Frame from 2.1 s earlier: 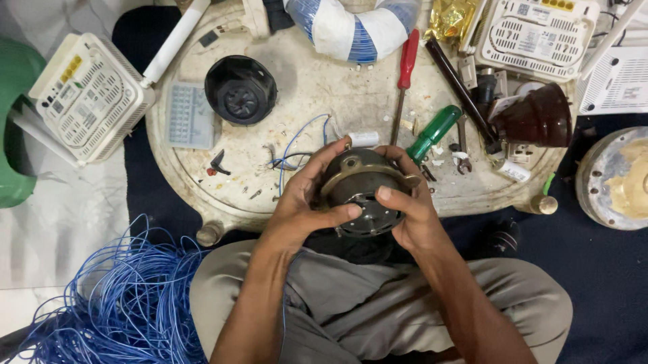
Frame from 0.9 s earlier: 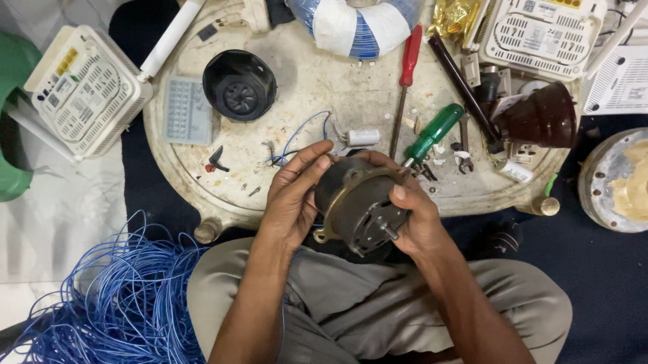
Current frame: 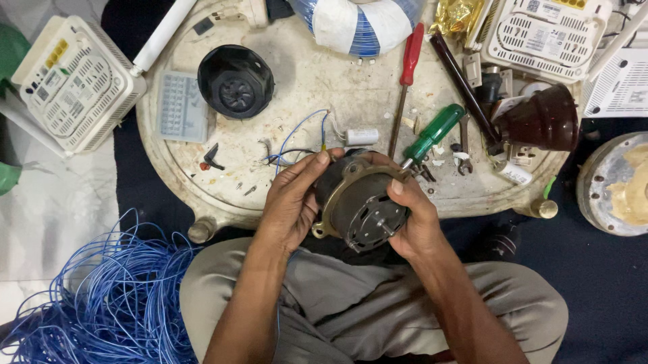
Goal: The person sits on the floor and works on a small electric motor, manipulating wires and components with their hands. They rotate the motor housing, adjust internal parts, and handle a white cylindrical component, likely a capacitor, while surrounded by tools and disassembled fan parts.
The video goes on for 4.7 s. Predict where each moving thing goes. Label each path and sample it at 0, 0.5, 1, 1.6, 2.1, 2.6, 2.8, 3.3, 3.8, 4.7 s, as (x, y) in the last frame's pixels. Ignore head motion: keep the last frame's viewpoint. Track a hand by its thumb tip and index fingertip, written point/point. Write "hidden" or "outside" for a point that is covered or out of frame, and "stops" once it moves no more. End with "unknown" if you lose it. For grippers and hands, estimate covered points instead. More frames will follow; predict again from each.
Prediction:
round electric motor with brass flange: (361, 202) (360, 204) (366, 193) (370, 198) (367, 193) (375, 186) (370, 181) (354, 184) (351, 181) (355, 179)
left hand: (320, 159)/(335, 158) (322, 158)/(326, 159) (359, 219)/(348, 147) (365, 203)/(357, 151) (364, 194)/(355, 153) (343, 173)/(342, 145) (306, 155)/(314, 148) (301, 161)/(303, 158) (298, 170)/(301, 164) (335, 157)/(337, 148)
right hand: (394, 183)/(362, 158) (385, 189)/(363, 159) (388, 183)/(380, 154) (393, 179)/(375, 153) (393, 172)/(374, 152) (399, 176)/(379, 152) (394, 165)/(373, 159) (372, 164)/(357, 154) (374, 154)/(357, 151) (392, 149)/(359, 154)

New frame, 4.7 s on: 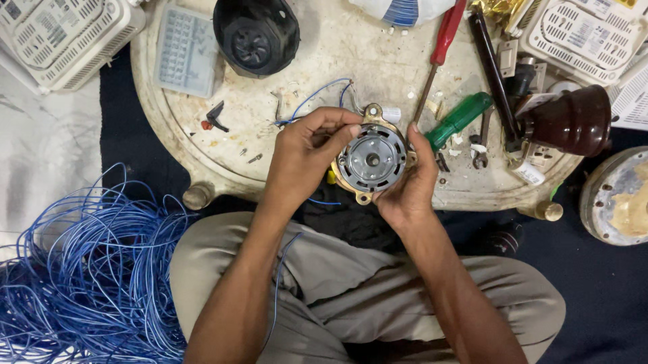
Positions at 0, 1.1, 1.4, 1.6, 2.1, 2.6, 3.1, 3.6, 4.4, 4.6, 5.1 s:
round electric motor with brass flange: (372, 157) (366, 161) (362, 160) (362, 162) (370, 159) (371, 158) (428, 144) (409, 152) (389, 149) (383, 148) (373, 149)
white cylindrical capacitor: (390, 114) (390, 114) (390, 114) (390, 114) (390, 114) (390, 114) (390, 114) (390, 114) (345, 80) (335, 76) (253, 42)
thin blue lead wire: (312, 95) (312, 95) (312, 95) (312, 95) (312, 95) (312, 95) (312, 95) (312, 95) (312, 95) (312, 95) (307, 130)
left hand: (356, 130)/(359, 121) (355, 132)/(361, 127) (350, 130)/(354, 125) (344, 126)/(349, 125) (327, 125)/(328, 125) (312, 132)/(309, 131) (319, 139)/(308, 138) (362, 142)/(370, 105) (336, 103)/(332, 91) (322, 96)/(328, 87) (219, 60)/(277, 57)
right hand: (415, 128)/(376, 129) (396, 135)/(372, 132) (394, 136)/(369, 130) (394, 134)/(369, 131) (403, 129)/(379, 128) (409, 130)/(382, 125) (472, 138)/(439, 120) (456, 137)/(430, 120) (435, 134)/(408, 126) (426, 133)/(400, 126) (411, 127)/(387, 124)

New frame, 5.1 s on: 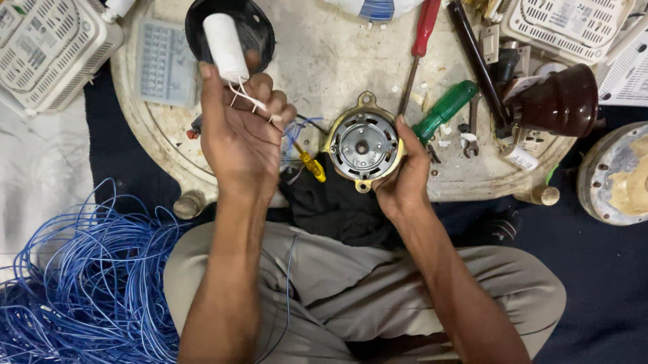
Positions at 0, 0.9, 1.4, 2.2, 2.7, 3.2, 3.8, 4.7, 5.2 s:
round electric motor with brass flange: (364, 145) (374, 145) (368, 149) (363, 145) (364, 144) (365, 143) (373, 139) (403, 125) (404, 121)
white cylindrical capacitor: (226, 48) (365, 123) (375, 126) (376, 131) (376, 129) (377, 126) (390, 124) (430, 108) (431, 104)
thin blue lead wire: (293, 131) (234, 141) (234, 141) (234, 141) (234, 141) (217, 135) (216, 133) (225, 152) (225, 152)
left hand: (197, 66)/(258, 58) (355, 151)/(357, 113) (362, 146)/(347, 113) (362, 146)/(348, 120) (264, 114)/(258, 104) (287, 139)/(279, 129) (287, 131)/(281, 122) (357, 158)/(362, 146) (363, 165)/(355, 141)
right hand: (402, 121)/(378, 118) (417, 118)/(386, 114) (418, 118)/(379, 118) (389, 135)/(372, 128) (392, 132)/(370, 121) (396, 127)/(375, 118) (408, 126)/(389, 113) (453, 115)/(426, 98) (453, 117)/(425, 100)

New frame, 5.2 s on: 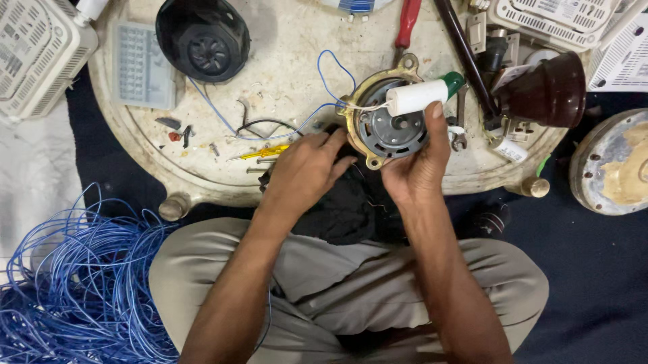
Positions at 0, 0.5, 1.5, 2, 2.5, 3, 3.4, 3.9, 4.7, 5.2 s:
round electric motor with brass flange: (391, 115) (391, 121) (359, 138) (364, 140) (358, 140) (356, 140) (355, 142) (353, 134) (351, 138) (358, 136)
white cylindrical capacitor: (416, 97) (415, 103) (365, 120) (297, 85) stops
small metal strip bracket: (243, 112) (243, 112) (243, 112) hidden hidden hidden hidden (280, 105) (302, 133) (335, 146)
left hand: (351, 161)/(342, 136) (343, 190)/(337, 182) (341, 139)/(334, 106) (300, 101)/(278, 90) (280, 96)/(277, 93) (270, 128)/(269, 125) (280, 127)/(277, 121) (284, 105)/(270, 102) (309, 116)/(313, 92) (326, 136)/(334, 118)
right hand: (440, 110)/(413, 92) (437, 113)/(413, 97) (411, 118)/(370, 110) (400, 116)/(375, 111) (388, 116)/(364, 110) (384, 111)/(361, 106) (386, 117)/(362, 113) (382, 112)/(360, 107) (379, 116)/(358, 111) (378, 117)/(366, 109)

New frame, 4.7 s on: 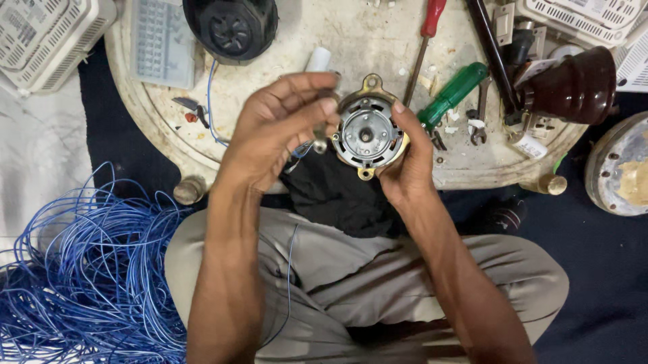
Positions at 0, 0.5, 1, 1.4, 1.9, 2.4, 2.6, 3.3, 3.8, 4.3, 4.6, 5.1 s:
round electric motor with brass flange: (368, 130) (375, 128) (375, 130) (373, 129) (372, 130) (373, 128) (374, 128) (376, 127) (381, 121) (375, 117) (372, 117) (363, 120)
small metal strip bracket: (324, 123) (356, 137) (359, 137) (355, 138) (359, 136) (362, 131) (363, 132) (366, 126) (379, 119) (380, 119) (376, 117) (371, 118)
left hand: (329, 106)/(333, 81) (345, 127)/(353, 109) (345, 127)/(352, 111) (344, 127)/(349, 111) (350, 132)/(351, 115) (360, 129)/(357, 110) (362, 134)/(357, 110) (370, 131)/(363, 102) (376, 160)/(376, 92) (378, 155)/(377, 89) (375, 154)/(371, 88) (362, 157)/(368, 88)
right hand: (399, 109)/(376, 103) (398, 109)/(385, 100) (398, 112)/(386, 101) (395, 112)/(384, 100) (395, 112)/(386, 98) (395, 108)/(383, 97) (396, 107)/(384, 98) (400, 107)/(385, 106) (412, 104)/(384, 100) (401, 118)/(380, 102) (431, 107)/(384, 93) (420, 120)/(375, 99)

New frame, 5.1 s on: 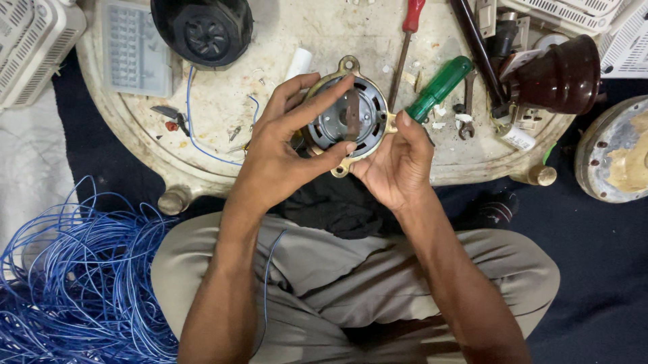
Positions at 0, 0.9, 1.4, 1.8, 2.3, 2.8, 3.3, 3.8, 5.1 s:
round electric motor with brass flange: (345, 115) (352, 119) (344, 115) (344, 119) (351, 120) (352, 126) (352, 129) (358, 125) (371, 109)
small metal strip bracket: (351, 114) (358, 118) (348, 115) (350, 122) (354, 131) (356, 137) (358, 135) (371, 127) (380, 110)
left hand: (347, 154)/(347, 82) (354, 164)/(346, 92) (343, 161)/(339, 90) (340, 166)/(343, 95) (339, 174)/(351, 107) (339, 176)/(352, 113) (340, 176)/(350, 115) (352, 166)/(362, 93) (273, 93)/(286, 84)
right hand: (405, 113)/(358, 91) (414, 108)/(362, 95) (387, 113)/(352, 94) (380, 127)/(360, 94) (376, 144)/(370, 84) (357, 157)/(369, 73) (361, 153)/(369, 90) (375, 137)/(368, 89) (392, 112)/(379, 87)

